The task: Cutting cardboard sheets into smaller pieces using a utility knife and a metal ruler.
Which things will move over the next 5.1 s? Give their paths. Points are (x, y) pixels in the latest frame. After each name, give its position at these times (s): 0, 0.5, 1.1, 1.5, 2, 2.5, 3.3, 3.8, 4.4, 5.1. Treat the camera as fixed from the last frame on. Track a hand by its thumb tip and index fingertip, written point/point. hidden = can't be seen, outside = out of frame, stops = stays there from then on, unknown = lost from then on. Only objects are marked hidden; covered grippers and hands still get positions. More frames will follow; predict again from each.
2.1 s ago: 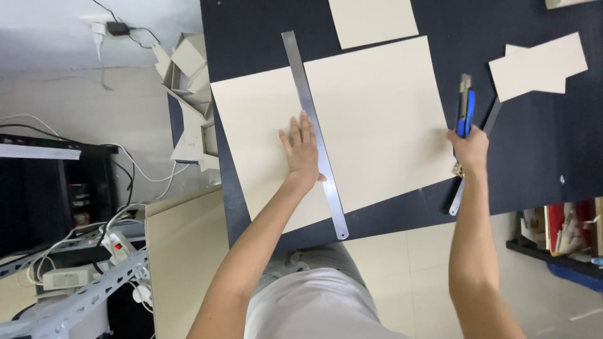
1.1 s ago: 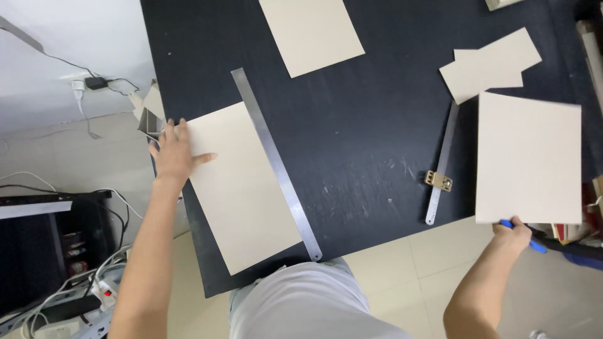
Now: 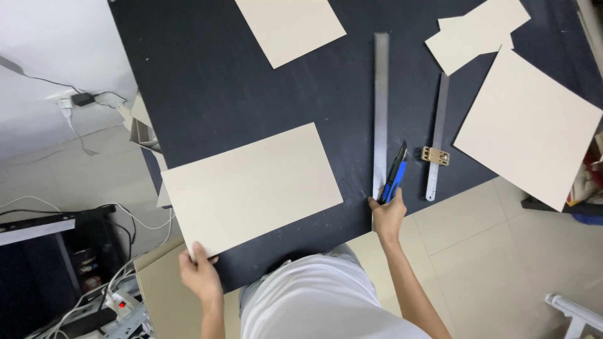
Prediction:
blue utility knife: (395, 175) (454, 150) (294, 187) (338, 117) (312, 128) (251, 181) (252, 188) (335, 166) (327, 167) (274, 240)
short steel ruler with brass stop: (438, 137) (437, 124) (258, 154) (173, 194) (169, 187) (167, 188) (167, 189) (167, 198) (184, 256) (183, 260)
medium cardboard sheet: (253, 190) (258, 187) (256, 189) (265, 187) (249, 195) (240, 196) (240, 196) (257, 191) (250, 190) (238, 203)
left hand: (192, 244)/(198, 250) (207, 245)/(183, 237) (243, 178)/(246, 171) (168, 201)/(152, 192) (168, 187)/(164, 178) (172, 185)/(167, 184) (173, 185)/(167, 184) (169, 197)/(158, 177) (193, 250)/(177, 227) (191, 252)/(173, 233)
right hand: (372, 197)/(384, 195) (410, 175)/(428, 167) (279, 212)/(285, 199) (321, 142)/(330, 138) (292, 148)/(300, 146) (254, 200)/(255, 172) (260, 208)/(254, 184) (316, 195)/(339, 185) (310, 194)/(331, 184) (285, 265)/(278, 239)

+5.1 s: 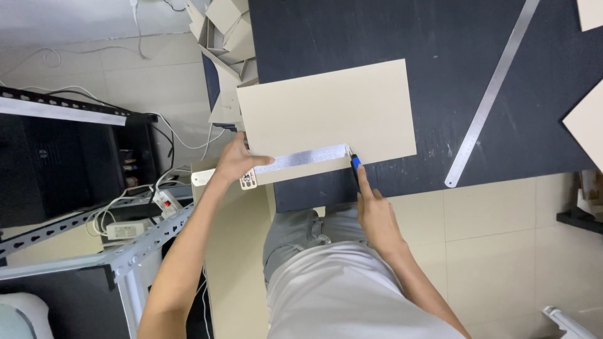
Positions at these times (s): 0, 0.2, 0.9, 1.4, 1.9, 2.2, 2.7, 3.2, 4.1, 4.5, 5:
blue utility knife: (356, 170) (359, 178) (479, 137) (521, 161) (442, 175) (396, 159) (392, 161) (385, 160) stops
long steel ruler: (493, 89) (493, 89) (489, 89) (510, 97) (381, 100) (337, 99) (338, 104) (336, 102) (356, 88) (357, 90) (356, 93)
short steel ruler with brass stop: (271, 164) (273, 163) (271, 132) (458, 121) (477, 113) stops
medium cardboard sheet: (327, 121) (327, 121) (327, 121) (327, 121) (327, 123) (346, 108) stops
left hand: (273, 160)/(254, 139) (275, 161)/(256, 141) (267, 145)/(260, 135) (452, 137)/(451, 126) (253, 123)/(233, 115) (265, 117)/(258, 112) (347, 144)/(333, 97) (348, 145)/(332, 94) (368, 148)/(354, 90) stops
right hand: (363, 197)/(361, 170) (364, 206)/(362, 176) (454, 157)/(469, 159) (482, 174)/(498, 170) (416, 188)/(427, 181) (378, 178)/(384, 170) (389, 176)/(398, 155) (389, 182)/(389, 159) (391, 187)/(387, 158) stops

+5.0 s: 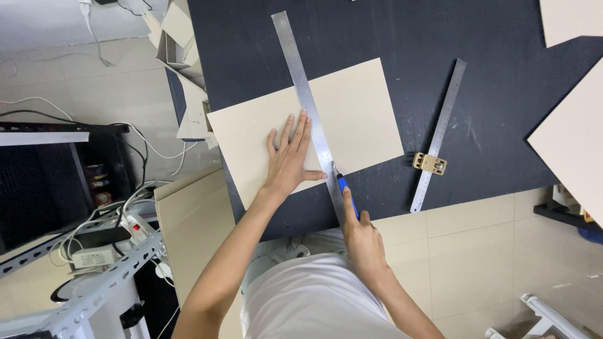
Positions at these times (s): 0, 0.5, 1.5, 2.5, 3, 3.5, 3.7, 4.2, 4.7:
blue utility knife: (345, 191) (339, 125) (320, 92) (317, 106) (349, 204) (414, 100) (504, 126) (445, 163) (366, 175)
long steel ruler: (314, 123) (318, 134) (319, 135) (319, 135) (319, 135) (319, 135) (319, 135) (319, 135) (339, 119)
medium cardboard sheet: (306, 134) (306, 134) (306, 134) (306, 134) (306, 134) (306, 134) (306, 134) (273, 154) (210, 82)
small rectangular cardboard piece: hidden hidden hidden hidden hidden (360, 116) (443, 104) (536, 148) (536, 148)
left hand: (327, 180)/(310, 120) (326, 179)/(312, 123) (323, 178)/(312, 123) (323, 180)/(311, 125) (327, 179)/(311, 122) (326, 176)/(309, 120) (293, 168)/(247, 139) (254, 173)/(228, 164) (199, 116)/(164, 108)
right hand: (352, 226)/(346, 193) (345, 153)/(342, 125) (329, 123)/(327, 95) (325, 127)/(323, 101) (363, 231)/(351, 200) (395, 126)/(407, 126) (462, 139)/(473, 138) (413, 182)/(428, 179) (369, 203)/(376, 188)

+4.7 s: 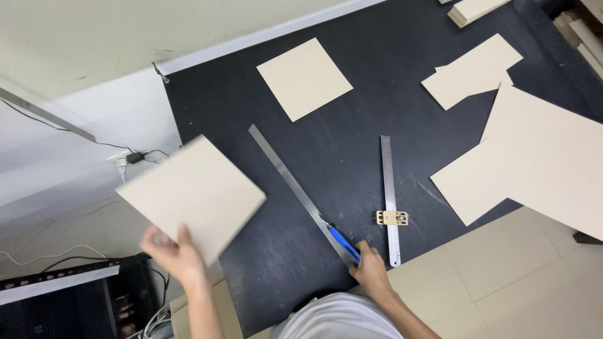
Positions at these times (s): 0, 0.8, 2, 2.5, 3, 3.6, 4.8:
blue utility knife: (343, 242) (504, 200) hidden (578, 140) (537, 124) (334, 180) (314, 203)
large cardboard sheet: (551, 155) (551, 155) hidden (533, 140) (501, 94) (263, 224) (244, 247)
medium cardboard sheet: (192, 201) (235, 107) stops
small rectangular cardboard piece: (471, 184) (471, 184) hidden (485, 172) (429, 145) stops
left hand: (187, 226)/(161, 226) (224, 196)/(212, 183) (276, 229)/(272, 218) (305, 233)/(306, 221) (285, 232)/(289, 222) (209, 271)/(205, 255) (191, 297)/(180, 290)
right hand: (353, 268)/(355, 252) (476, 210)/(480, 214) unknown

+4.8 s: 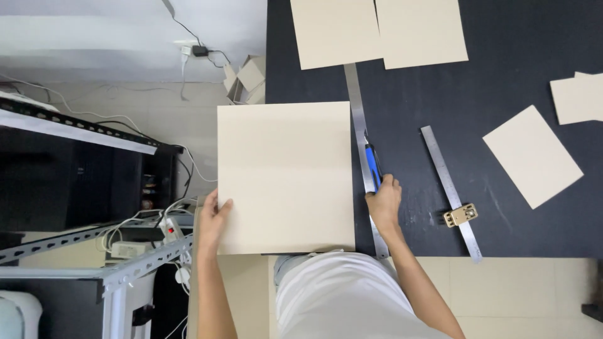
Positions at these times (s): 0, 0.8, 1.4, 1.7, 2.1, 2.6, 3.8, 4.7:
blue utility knife: (373, 165) (357, 169) (359, 167) (359, 165) (356, 168) (357, 161) (493, 210) (461, 184)
long steel ruler: (363, 155) (363, 155) (363, 155) (363, 155) (363, 155) (359, 143) (529, 198) (529, 198)
short steel ruler with brass stop: (451, 194) (451, 194) (451, 194) (451, 194) (451, 194) (451, 194) (437, 196) (408, 194)
large cardboard sheet: (285, 178) (286, 177) (285, 177) (285, 177) (285, 177) (284, 177) (314, 169) (330, 163)
left hand: (231, 201)/(221, 191) (232, 203)/(222, 193) (233, 204)/(222, 193) (233, 203)/(223, 193) (233, 204)/(224, 193) (235, 205)/(225, 195) (265, 197)/(251, 183) (326, 197)/(323, 183)
right hand: (376, 196)/(383, 183) (367, 197)/(373, 187) (367, 193)/(374, 186) (367, 193)/(374, 185) (366, 193)/(373, 185) (363, 190)/(370, 181) (461, 219)/(474, 225) (416, 203)/(434, 196)

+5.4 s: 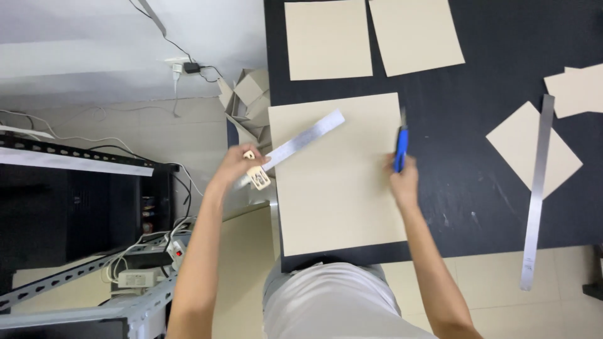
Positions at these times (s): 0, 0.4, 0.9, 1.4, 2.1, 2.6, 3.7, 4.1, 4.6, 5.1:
blue utility knife: (401, 147) (404, 120) (384, 131) (349, 124) (410, 190) (411, 193) (362, 245) (360, 250) (399, 258) (407, 228)
short steel ruler with brass stop: (290, 149) (281, 122) (281, 126) (279, 126) (279, 141) (289, 228) (283, 230) (284, 230) (274, 216) (389, 192)
large cardboard sheet: (339, 174) (333, 179) (336, 175) (336, 175) (336, 182) (328, 181) stops
left hand: (269, 164)/(264, 161) (273, 121)/(263, 111) (278, 120)/(271, 119) (277, 121)/(270, 121) (276, 141)/(267, 129) (290, 230)/(274, 206) (287, 233)/(273, 210) (287, 233)/(274, 211) (262, 224)/(256, 216) (378, 220)/(373, 201)
right hand: (386, 167)/(388, 158) (385, 136)/(395, 127) (369, 143)/(387, 133) (353, 141)/(353, 120) (389, 209)/(410, 209) (386, 216)/(410, 211) (361, 265)/(368, 240) (365, 277)/(366, 248) (375, 272)/(384, 265) (382, 243)/(395, 230)

